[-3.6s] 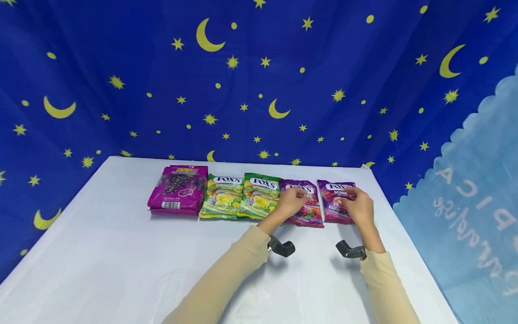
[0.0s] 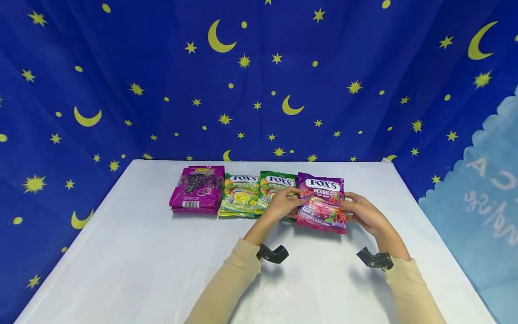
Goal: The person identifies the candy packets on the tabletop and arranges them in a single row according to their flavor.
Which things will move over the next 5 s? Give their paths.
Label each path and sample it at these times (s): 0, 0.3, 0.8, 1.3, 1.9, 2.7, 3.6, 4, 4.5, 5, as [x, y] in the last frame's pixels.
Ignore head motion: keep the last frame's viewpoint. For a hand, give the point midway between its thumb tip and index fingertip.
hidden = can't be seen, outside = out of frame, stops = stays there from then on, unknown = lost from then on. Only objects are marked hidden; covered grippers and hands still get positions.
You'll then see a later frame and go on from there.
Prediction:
purple Fox's Berries candy packet: [322, 202] [312, 200] [308, 200] [301, 200] [300, 202] [301, 202] [300, 203] [299, 202] [307, 204] [322, 201]
left hand: [302, 197] [292, 197] [287, 200] [280, 200] [278, 201] [277, 202] [277, 202] [277, 203] [285, 205] [302, 199]
right hand: [337, 199] [329, 196] [327, 197] [321, 197] [318, 198] [318, 198] [318, 198] [318, 199] [325, 202] [338, 199]

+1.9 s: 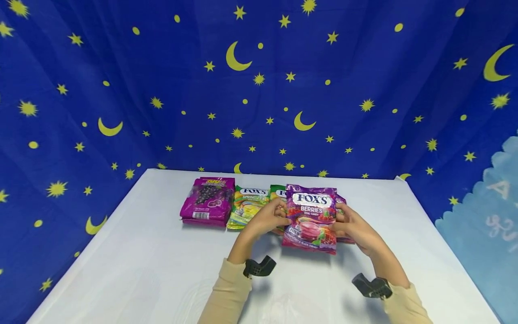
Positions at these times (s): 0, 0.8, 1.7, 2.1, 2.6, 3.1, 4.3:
purple Fox's Berries candy packet: [311, 218] [311, 218] [310, 219] [310, 219] [317, 221] [333, 218] hidden
left hand: [288, 216] [287, 217] [287, 217] [286, 218] [295, 220] [312, 215] unknown
right hand: [329, 215] [329, 215] [329, 215] [329, 216] [336, 219] [350, 217] unknown

